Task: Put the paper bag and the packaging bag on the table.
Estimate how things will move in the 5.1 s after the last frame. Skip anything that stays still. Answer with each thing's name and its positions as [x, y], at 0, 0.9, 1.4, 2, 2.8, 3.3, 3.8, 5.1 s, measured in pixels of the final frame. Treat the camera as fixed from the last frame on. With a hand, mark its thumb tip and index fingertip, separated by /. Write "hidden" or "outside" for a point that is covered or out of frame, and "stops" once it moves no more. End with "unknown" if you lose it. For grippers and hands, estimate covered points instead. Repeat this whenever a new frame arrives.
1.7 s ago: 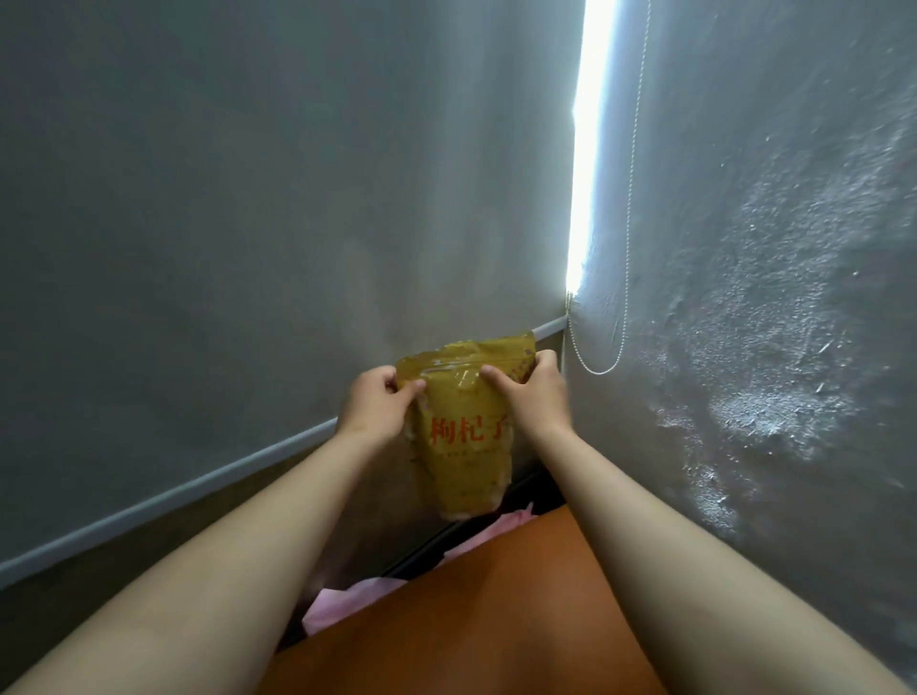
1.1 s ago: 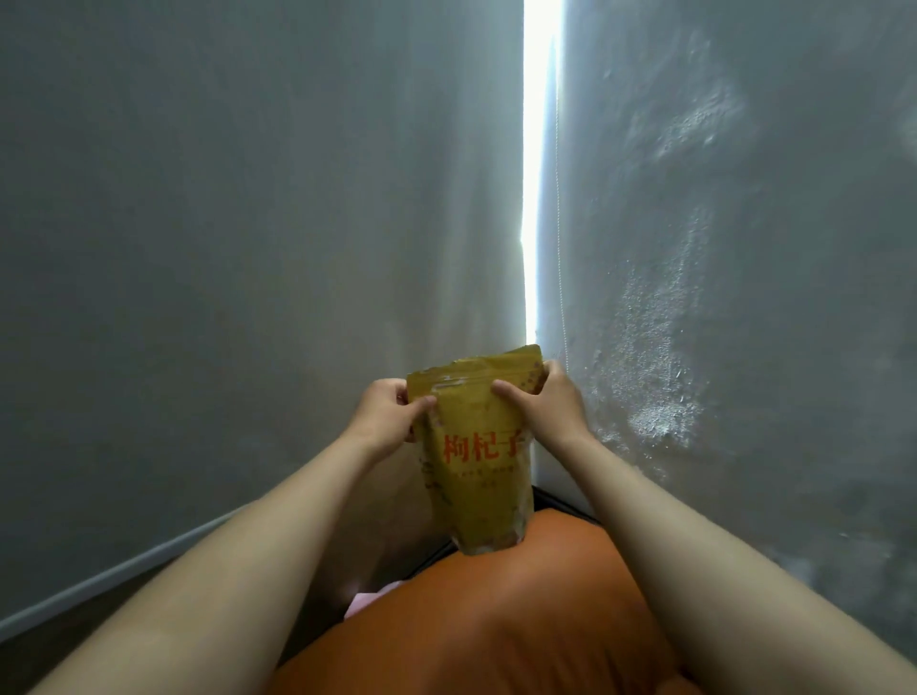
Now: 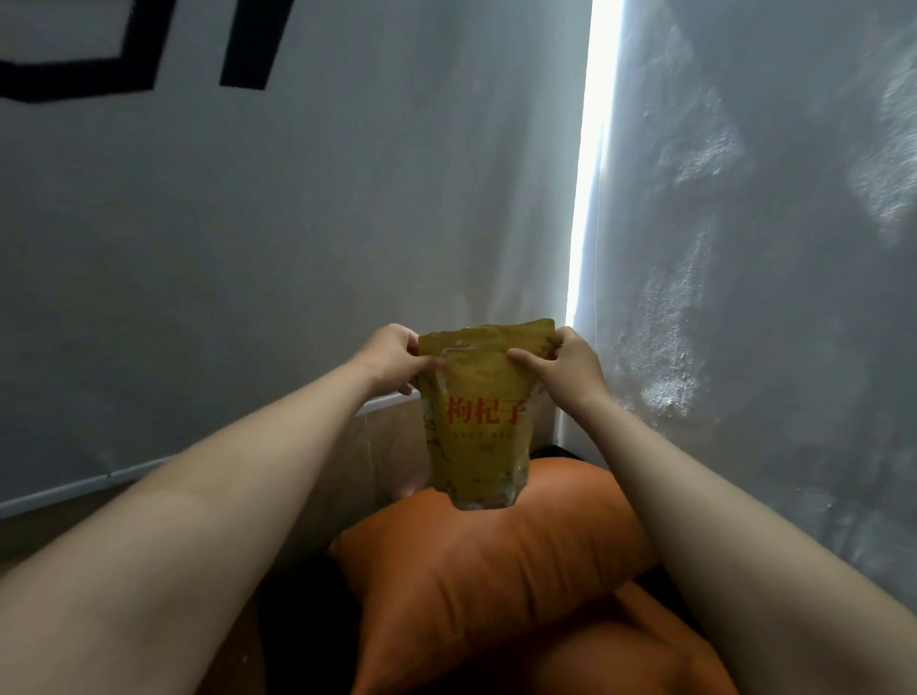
yellow goji berry bag: [483, 413] [211, 551] outside outside [19, 618] [35, 636] [59, 644] [57, 640]
left hand: [444, 357]/[435, 366] [112, 519]/[111, 532] outside outside outside outside outside outside
right hand: [505, 347]/[534, 345] [199, 474]/[243, 469] outside outside [11, 550]/[32, 555] [33, 578]/[50, 582] [57, 586]/[80, 584] outside/[54, 686]

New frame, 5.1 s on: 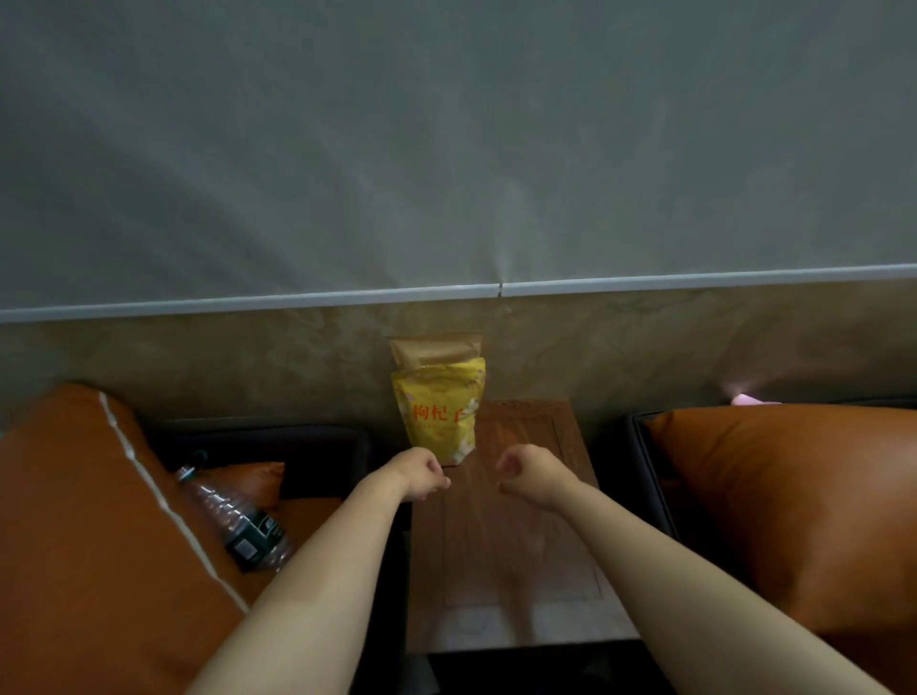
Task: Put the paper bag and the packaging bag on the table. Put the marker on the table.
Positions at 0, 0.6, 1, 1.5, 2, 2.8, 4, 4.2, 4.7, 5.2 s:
left hand: [448, 484]/[440, 486] [466, 607]/[468, 594] [385, 690]/[392, 672] outside outside outside outside/[740, 694] outside/[726, 684] outside/[717, 672] outside
right hand: [500, 486]/[496, 473] [558, 604]/[550, 581] [459, 652]/[458, 616] outside outside outside outside outside outside outside

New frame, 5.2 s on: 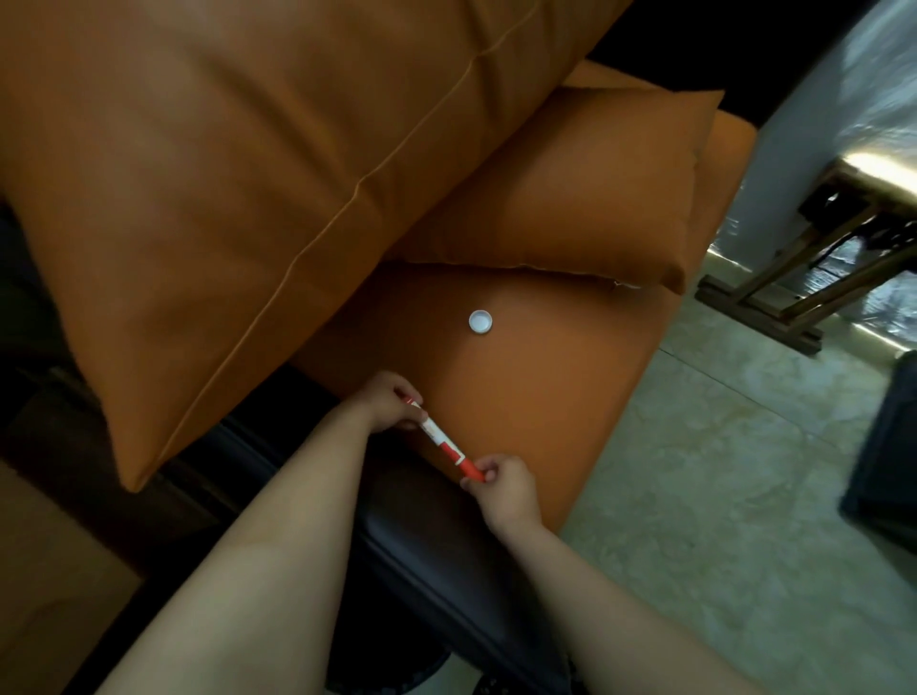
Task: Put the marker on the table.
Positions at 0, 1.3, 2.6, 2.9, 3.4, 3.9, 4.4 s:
red and white marker: [443, 441] [520, 442] hidden hidden outside outside outside
left hand: [422, 420]/[421, 405] [436, 476]/[435, 473] unknown
right hand: [460, 481]/[466, 471] [633, 421]/[625, 394] unknown

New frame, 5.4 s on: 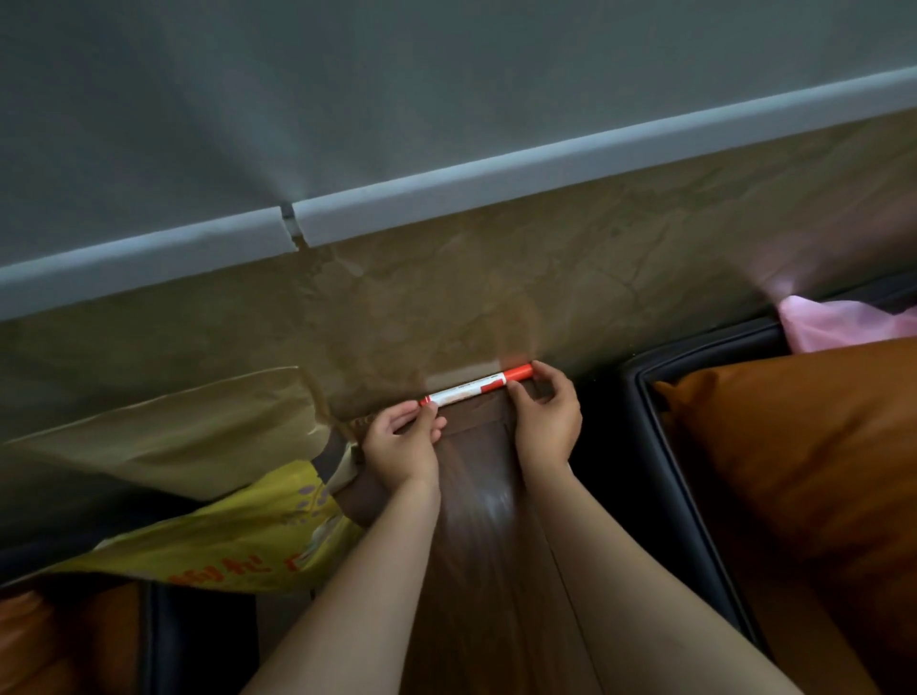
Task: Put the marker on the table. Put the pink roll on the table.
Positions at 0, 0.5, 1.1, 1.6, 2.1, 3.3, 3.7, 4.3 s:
red and white marker: [477, 387] [478, 387] [476, 406] stops
left hand: [430, 406]/[415, 403] [434, 413]/[418, 405] [463, 588]/[452, 579] outside outside unknown
right hand: [512, 383]/[530, 361] [510, 389]/[535, 365] [476, 581]/[499, 531] outside outside unknown

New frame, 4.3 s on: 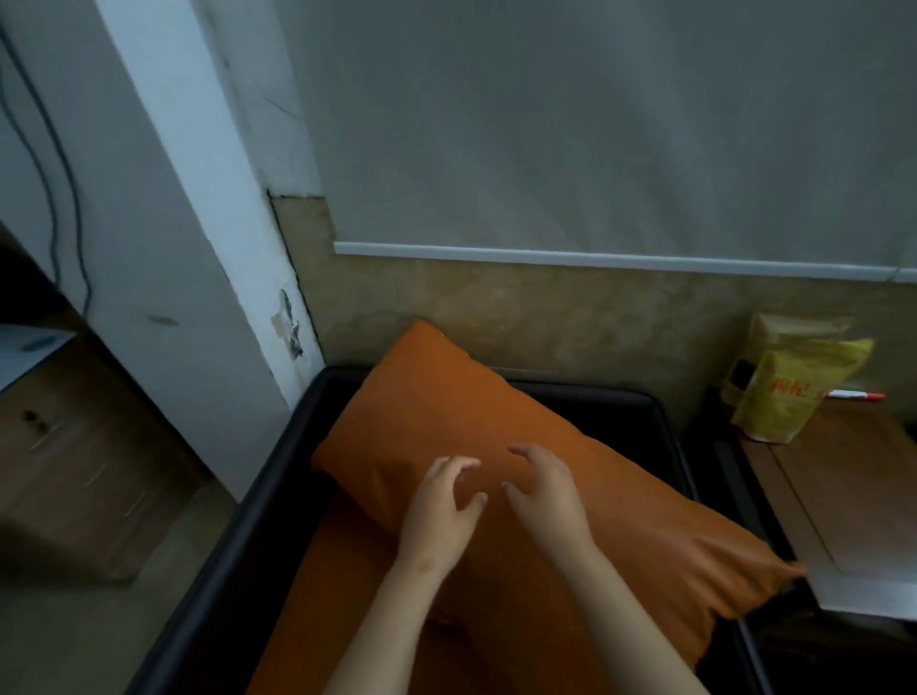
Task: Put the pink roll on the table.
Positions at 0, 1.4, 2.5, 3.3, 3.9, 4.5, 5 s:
large orange cushion with white zipper: [509, 509] [488, 480] [475, 510] [417, 563] [379, 591] [374, 600] [405, 586]
left hand: [482, 489]/[483, 457] [509, 377]/[511, 364] [501, 398]/[498, 402] [415, 468]/[414, 474] [348, 535]/[358, 523] [374, 526]/[384, 504] [463, 507]/[472, 489]
right hand: [502, 479]/[507, 441] [519, 382]/[534, 369] [512, 408]/[519, 421] [426, 487]/[436, 496] [353, 567]/[365, 549] [393, 546]/[402, 531] [488, 521]/[501, 507]

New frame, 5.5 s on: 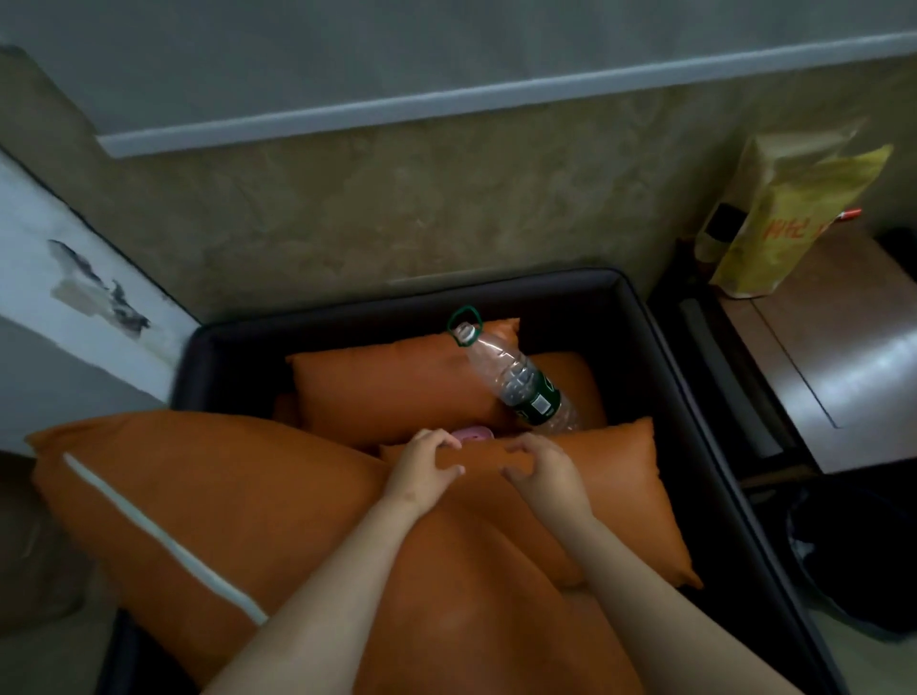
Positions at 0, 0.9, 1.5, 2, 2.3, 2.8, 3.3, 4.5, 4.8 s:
pink roll: [473, 434] [473, 434] [469, 435] [470, 434] [471, 434] [473, 433] [478, 440] [460, 422] [450, 401]
left hand: [460, 468]/[458, 449] [457, 431]/[450, 424] [457, 434]/[447, 423] [458, 426]/[450, 422] [459, 429]/[455, 424] [469, 432]/[453, 445] [479, 438]/[456, 444] [455, 417]/[453, 426] [442, 391]/[449, 398]
right hand: [500, 465]/[508, 447] [478, 430]/[487, 423] [475, 441]/[483, 418] [474, 438]/[479, 422] [477, 440]/[483, 420] [474, 436]/[487, 422] [497, 430]/[491, 429] [472, 451]/[484, 420] [453, 427]/[473, 367]

